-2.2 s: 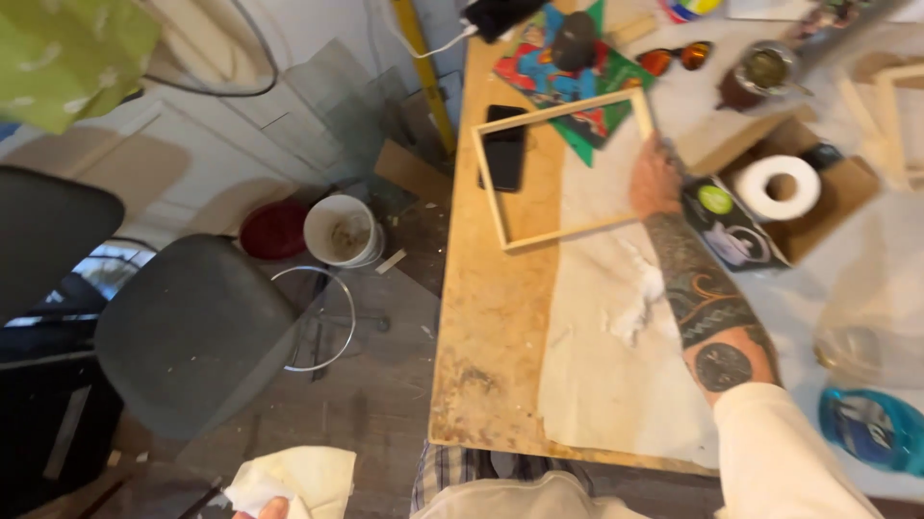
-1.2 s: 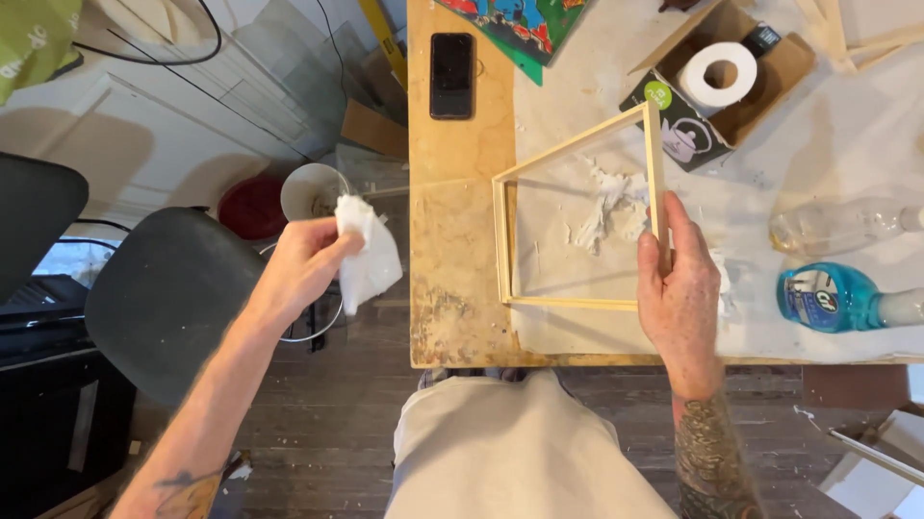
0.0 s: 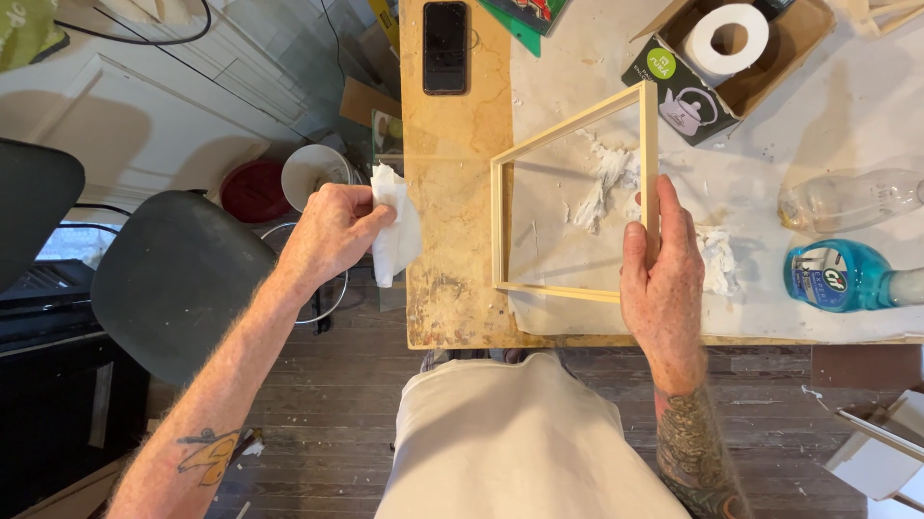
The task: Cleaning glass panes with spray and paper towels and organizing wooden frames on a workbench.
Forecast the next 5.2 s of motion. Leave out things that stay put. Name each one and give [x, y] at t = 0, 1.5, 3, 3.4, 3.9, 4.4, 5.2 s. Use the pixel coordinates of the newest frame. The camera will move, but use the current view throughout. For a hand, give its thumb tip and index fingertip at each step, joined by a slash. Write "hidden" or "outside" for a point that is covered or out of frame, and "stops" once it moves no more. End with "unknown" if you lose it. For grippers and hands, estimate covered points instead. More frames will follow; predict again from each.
light wooden frame: [575, 199] [544, 199] [797, 461] outside outside outside outside
clear glass pane: [484, 231] [529, 199] [800, 462] outside outside outside outside
folded white paper towel: [394, 223] [500, 232] hidden outside outside outside outside
left hand: [376, 215]/[382, 218] [504, 218]/[490, 245] [698, 419]/[692, 398] outside outside outside outside
right hand: [643, 228]/[667, 184] [557, 241]/[586, 173] outside/[920, 516] outside outside outside outside

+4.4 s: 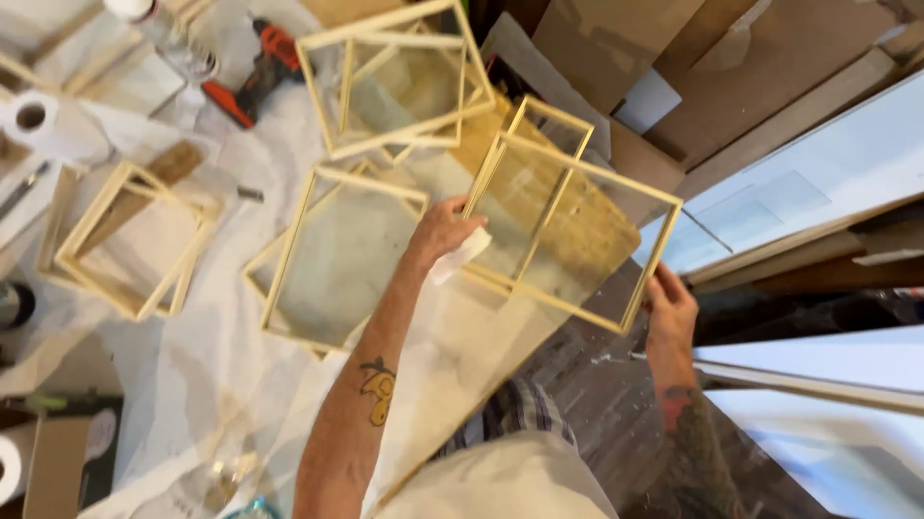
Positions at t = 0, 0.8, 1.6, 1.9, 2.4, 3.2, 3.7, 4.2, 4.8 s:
light wooden frame: [567, 231] [554, 206] [537, 208] [537, 208] [537, 208] [537, 208] [537, 208] hidden hidden
clear glass pane: [567, 231] [554, 205] [538, 208] [538, 208] [538, 208] [538, 208] [538, 208] hidden hidden
folded white paper towel: [461, 255] [464, 221] [423, 366] [362, 380] [360, 379] [338, 477] outside outside outside
light wooden frame: [344, 262] [344, 262] [344, 262] [355, 259] [349, 273] [340, 347] outside outside outside
clear glass pane: [344, 262] [344, 262] [344, 262] [355, 259] [346, 275] [332, 354] outside outside outside
left hand: [494, 220]/[477, 201] [488, 183]/[465, 177] [395, 330]/[393, 330] [340, 352]/[320, 363] [336, 352]/[314, 351] [298, 444]/[295, 435] outside outside outside
right hand: [643, 276]/[655, 259] [613, 249]/[624, 234] [533, 220]/[531, 207] [397, 188]/[403, 180] [395, 202]/[398, 195] [395, 255]/[388, 247] [473, 472]/[457, 446] outside outside

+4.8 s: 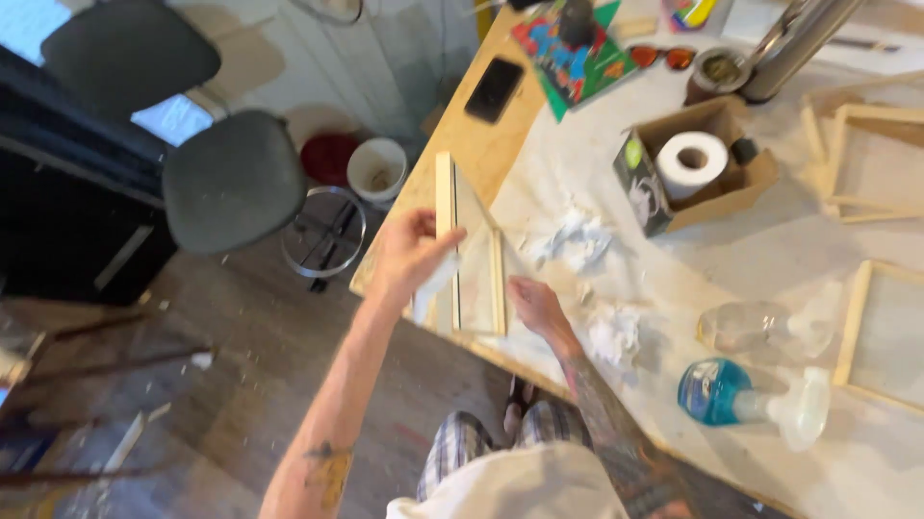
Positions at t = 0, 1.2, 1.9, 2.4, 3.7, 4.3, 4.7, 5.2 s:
folded white paper towel: [433, 285] [477, 77] [446, 175] [457, 236] [412, 218] [408, 217] [407, 222] [408, 234]
light wooden frame: [471, 248] [536, 67] [534, 104] stops
clear glass pane: [474, 257] [523, 293] [518, 212] [486, 208] [441, 215] [431, 206] [430, 209] [442, 229]
clear spray bottle: [762, 329] [762, 329] [762, 329] [762, 329] [733, 300] [515, 310] [499, 331] [557, 403]
left hand: [463, 233]/[448, 222] [486, 31]/[502, 38] [440, 126]/[465, 158] [478, 220]/[462, 215] [396, 172]/[440, 192] [396, 162]/[434, 198] [370, 158]/[428, 201] [390, 187]/[417, 210]
right hand: [507, 287]/[507, 284] [561, 357]/[581, 347] [490, 249]/[508, 246] [457, 218]/[484, 220] [740, 261]/[741, 259] [475, 264]/[483, 268] [456, 293]/[462, 308] [530, 353]/[535, 366]

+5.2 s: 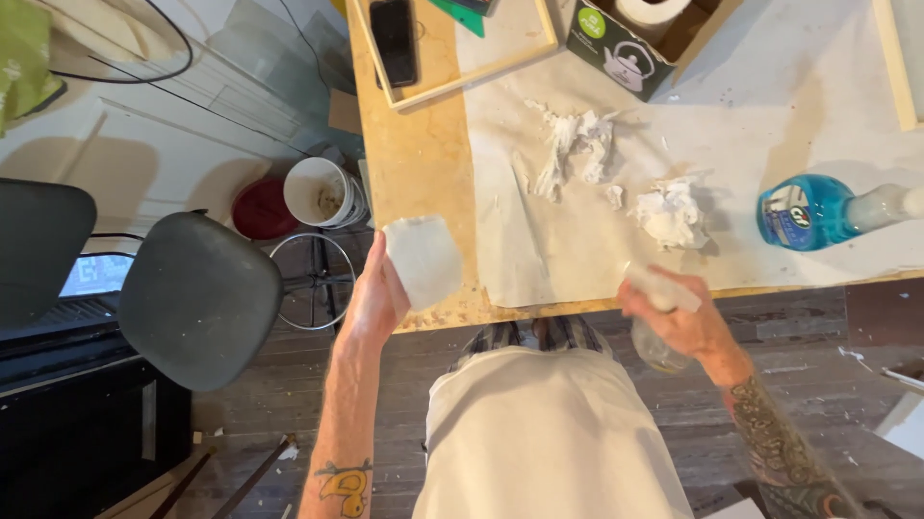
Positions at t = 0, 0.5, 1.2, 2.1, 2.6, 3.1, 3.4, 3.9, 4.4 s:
folded white paper towel: [423, 261] [435, 261] [424, 260] [409, 262] [412, 262] [405, 255] [425, 257] [405, 262] [409, 261]
clear glass pane: [459, 238] [474, 239] [462, 230] [437, 237] [441, 236] [433, 228] [450, 238] stops
clear spray bottle: [660, 320] [796, 158] [746, 122] stops
small crumpled paper towel: [559, 151] [559, 151] [559, 151] [514, 167] [523, 184] [502, 190] [313, 220] [430, 216] [524, 220]
left hand: [377, 230]/[413, 230] [382, 234]/[431, 224] [378, 239]/[416, 224] [358, 239]/[399, 227] [361, 241]/[399, 230] [362, 247]/[396, 231] [341, 257]/[366, 234] [333, 247]/[396, 235] [324, 243]/[398, 234]
right hand: [620, 299]/[631, 308] [805, 101]/[799, 111] [614, 171]/[632, 158] [510, 184]/[514, 177] [517, 185]/[518, 172] [498, 185]/[502, 169] [320, 227]/[308, 204] [436, 216]/[433, 201] [523, 224]/[523, 209]

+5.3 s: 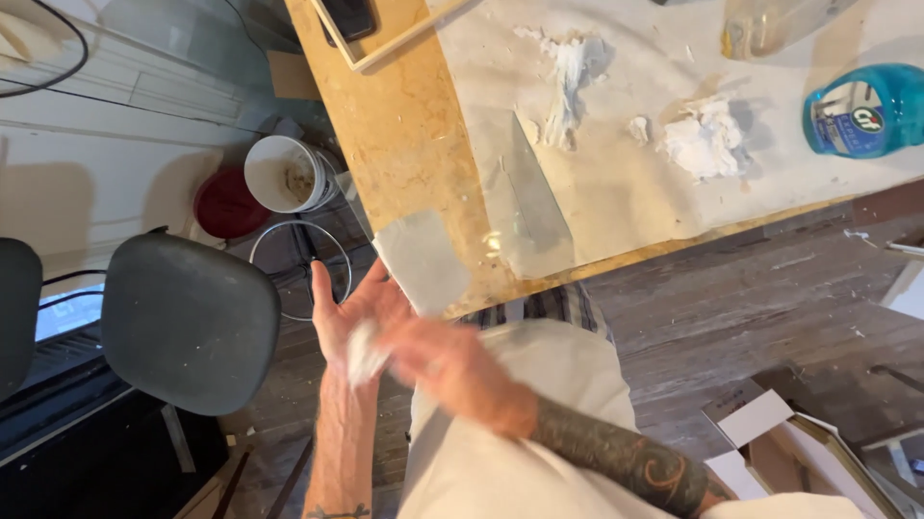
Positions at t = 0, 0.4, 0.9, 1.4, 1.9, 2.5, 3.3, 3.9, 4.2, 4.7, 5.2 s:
folded white paper towel: [422, 262] [419, 263] [416, 264] [416, 264] [417, 259] [420, 253] [414, 259] [399, 272] [392, 267] [410, 252] [416, 214]
small crumpled paper towel: [362, 352] [526, 242] [541, 189] [534, 159] [295, 240] [225, 239] [597, 148] stops
large crumpled paper towel: [705, 138] [705, 138] [705, 138] [705, 138] [705, 138] [705, 138] [693, 119] [342, 177] [344, 167] [497, 133] [323, 199]
left hand: [314, 265]/[407, 239] [306, 268]/[400, 240] [299, 270]/[399, 238] [299, 275]/[399, 237] [304, 275]/[398, 243] [311, 269]/[387, 234] [311, 268]/[389, 234] [310, 272]/[385, 235] [313, 262]/[389, 219] stops
right hand: [405, 351]/[390, 335] [540, 248]/[533, 234] [544, 191]/[541, 173] [536, 163]/[539, 139] [331, 238]/[318, 221] [252, 257]/[218, 229] [680, 137]/[698, 114] [377, 198]/[362, 170] [374, 195]/[347, 176] [504, 143]/[499, 121] [356, 231]/[330, 220]

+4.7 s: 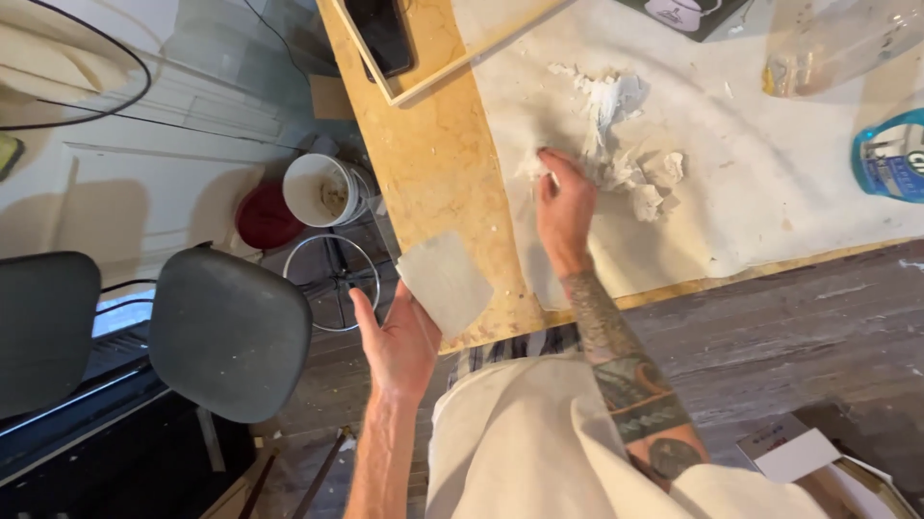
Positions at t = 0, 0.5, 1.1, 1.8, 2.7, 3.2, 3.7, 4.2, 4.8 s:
folded white paper towel: [445, 283] [452, 245] [430, 286] [442, 263] [445, 278] [444, 278] [445, 281] [441, 281] [438, 275]
large crumpled paper towel: [534, 166] [367, 230] [402, 216] [415, 283] [570, 248] [471, 338] [546, 284] [510, 312] [475, 337]
left hand: [349, 293]/[421, 253] [347, 291]/[425, 252] [350, 285]/[426, 247] [335, 294]/[417, 271] [318, 286]/[426, 248] stops
right hand: [540, 175]/[537, 153] [393, 260]/[369, 249] [454, 250]/[444, 239] [432, 307]/[415, 297] [587, 272]/[579, 262] [486, 347]/[470, 347] [560, 300]/[554, 297] [522, 322]/[510, 321] [470, 348]/[460, 349]

